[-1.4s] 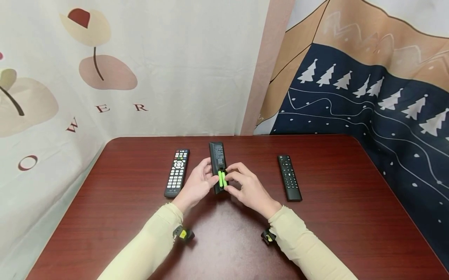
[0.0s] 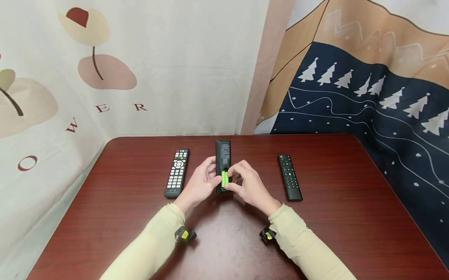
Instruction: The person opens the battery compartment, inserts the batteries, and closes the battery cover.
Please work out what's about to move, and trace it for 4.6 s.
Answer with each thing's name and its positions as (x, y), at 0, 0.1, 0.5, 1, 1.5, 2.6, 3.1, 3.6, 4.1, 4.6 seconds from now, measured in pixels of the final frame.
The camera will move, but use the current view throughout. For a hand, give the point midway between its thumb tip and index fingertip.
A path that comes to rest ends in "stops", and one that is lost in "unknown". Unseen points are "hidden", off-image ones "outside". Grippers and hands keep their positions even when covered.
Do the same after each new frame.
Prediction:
right hand: (220, 182) (221, 183) (221, 184) (223, 184) (226, 183) (242, 185) (244, 188) (245, 191) (244, 189) (240, 184)

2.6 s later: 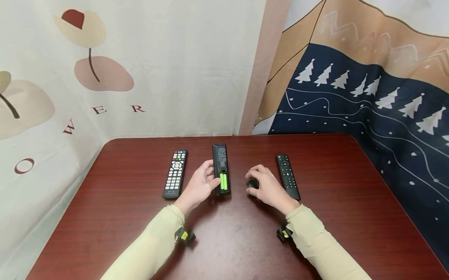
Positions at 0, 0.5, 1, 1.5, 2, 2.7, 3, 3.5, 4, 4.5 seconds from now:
black remote control: (221, 169) (222, 170) (222, 170) (222, 171) (224, 172) (226, 175) stops
black battery cover: (253, 186) (253, 188) (252, 189) (252, 190) (247, 185) (242, 182) (239, 182) (235, 183) (233, 184) (232, 186)
right hand: (240, 185) (242, 189) (243, 191) (242, 190) (238, 185) (233, 182) (230, 182) (226, 184) (224, 186) (224, 187)

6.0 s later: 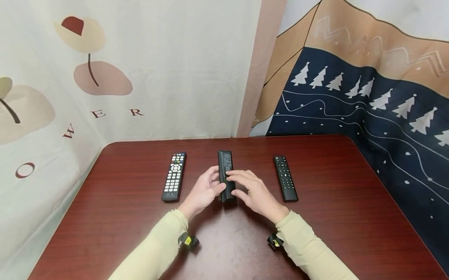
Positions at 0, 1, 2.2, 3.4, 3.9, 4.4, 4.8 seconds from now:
black remote control: (227, 176) (227, 176) (224, 175) (208, 172) (196, 173) (183, 173) (173, 173)
left hand: (219, 176) (221, 176) (216, 174) (201, 172) (188, 172) (175, 173) (166, 172)
right hand: (222, 186) (224, 185) (223, 185) (229, 183) (231, 183) (233, 182) (235, 181)

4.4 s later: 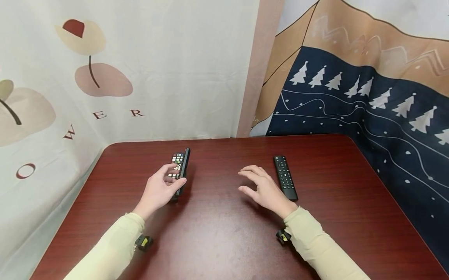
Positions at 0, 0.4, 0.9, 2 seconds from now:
black remote control: (182, 173) (173, 173) (161, 174) (151, 179)
left hand: (174, 173) (166, 172) (154, 174) (145, 181)
right hand: (232, 182) (234, 181) (237, 180) (249, 174)

